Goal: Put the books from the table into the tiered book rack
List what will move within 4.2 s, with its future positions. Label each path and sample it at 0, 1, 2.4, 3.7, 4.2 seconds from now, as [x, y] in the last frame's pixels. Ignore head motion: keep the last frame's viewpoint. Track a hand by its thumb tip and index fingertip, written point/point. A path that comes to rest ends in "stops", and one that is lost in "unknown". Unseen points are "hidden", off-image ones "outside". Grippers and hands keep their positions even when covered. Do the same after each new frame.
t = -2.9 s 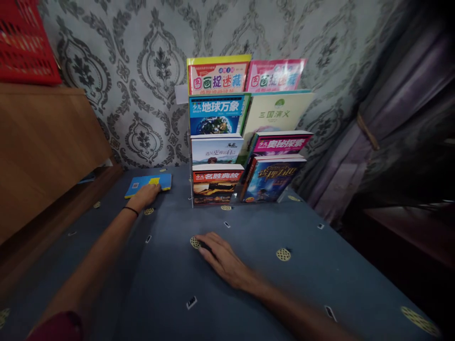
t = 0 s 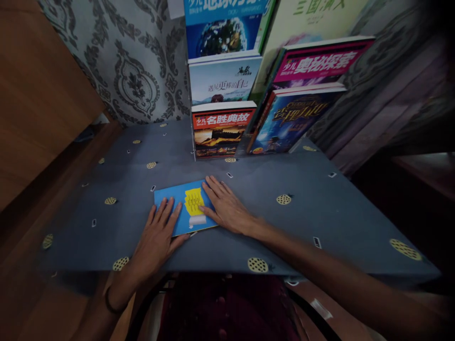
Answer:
blue book with yellow heart: [187, 207] [194, 207] [213, 217] stops
left hand: [187, 233]/[182, 204] [185, 233]/[184, 222] [190, 204]/[189, 189] [240, 262]/[255, 243] [221, 250]/[233, 243]
right hand: [198, 207]/[200, 184] [220, 221]/[209, 206] [210, 193]/[207, 184] [217, 183]/[207, 172] [214, 200]/[209, 184]

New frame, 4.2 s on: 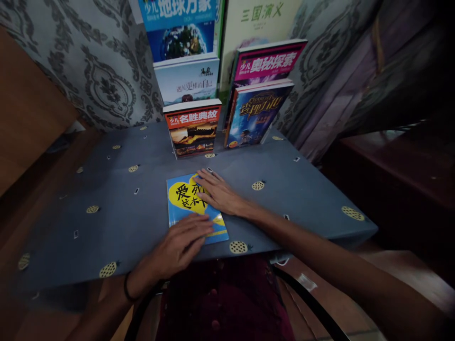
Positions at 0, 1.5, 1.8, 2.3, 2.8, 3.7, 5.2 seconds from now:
blue book with yellow heart: [196, 209] [200, 192] [201, 192] [200, 193] stops
left hand: [202, 238]/[214, 230] [181, 183]/[183, 175] [181, 183]/[183, 178] [179, 182]/[184, 177] stops
right hand: [196, 194]/[191, 180] [210, 174]/[207, 164] [212, 176]/[207, 170] [212, 176]/[208, 170] [212, 177]/[206, 167] [211, 180]/[207, 167] [213, 180]/[206, 166]

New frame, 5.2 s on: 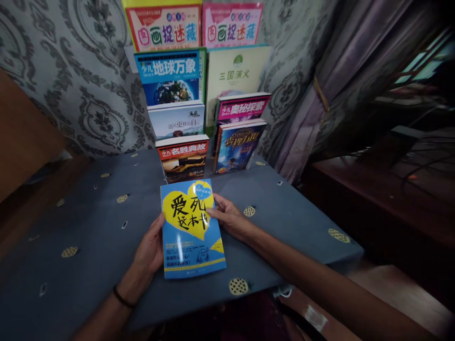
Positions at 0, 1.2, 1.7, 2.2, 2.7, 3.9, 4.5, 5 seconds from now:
blue book with yellow heart: [192, 227] [197, 217] [264, 197] [278, 192] [276, 184] [266, 184] [260, 192] [267, 163]
left hand: [167, 214]/[174, 206] [180, 207]/[183, 194] [246, 130]/[249, 123] [215, 66]/[226, 66] [245, 86]/[234, 101] [272, 128]/[256, 133] [260, 169]/[252, 164] [263, 128]/[250, 132]
right hand: [205, 212]/[198, 195] [218, 221]/[198, 208] [270, 179]/[252, 181] [277, 178]/[258, 181] [274, 178]/[257, 182] [280, 172]/[259, 170] [271, 183]/[254, 177] [285, 140]/[266, 140]

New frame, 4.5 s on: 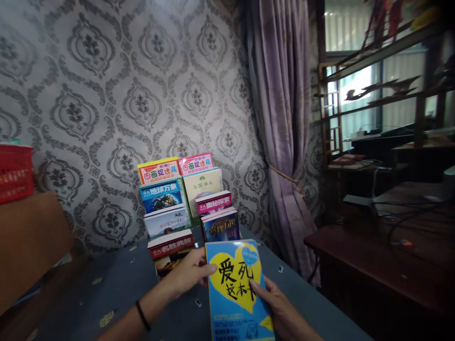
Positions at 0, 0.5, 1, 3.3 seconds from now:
blue book with yellow heart: [238, 295] [232, 261] [229, 332] [220, 189]
left hand: [224, 270]/[225, 261] [212, 237]/[214, 232] [206, 289]/[207, 289] [195, 204]/[205, 202]
right hand: [246, 281]/[236, 273] [239, 238]/[230, 236] [234, 297]/[223, 296] [228, 190]/[226, 185]

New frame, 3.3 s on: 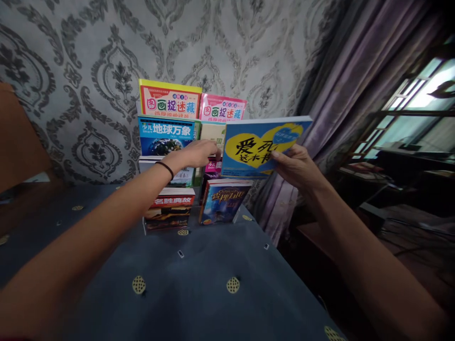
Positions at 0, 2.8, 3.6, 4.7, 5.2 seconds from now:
blue book with yellow heart: [260, 148] hidden [238, 290] stops
magenta book with white title: [217, 168] [217, 168] [223, 168] [225, 168] [226, 168]

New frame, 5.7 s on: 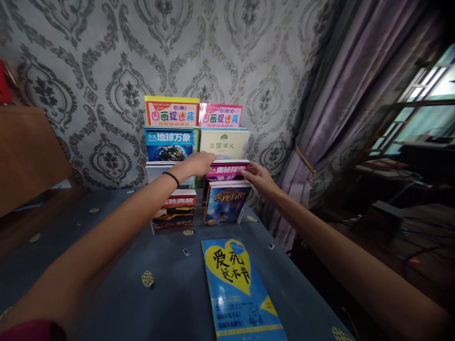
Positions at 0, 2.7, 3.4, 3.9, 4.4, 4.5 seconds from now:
left hand: [210, 167]/[216, 161] [206, 171]/[208, 166] [208, 172]/[208, 172] [206, 169]/[209, 167] [209, 168]/[210, 164] [209, 169]/[210, 164]

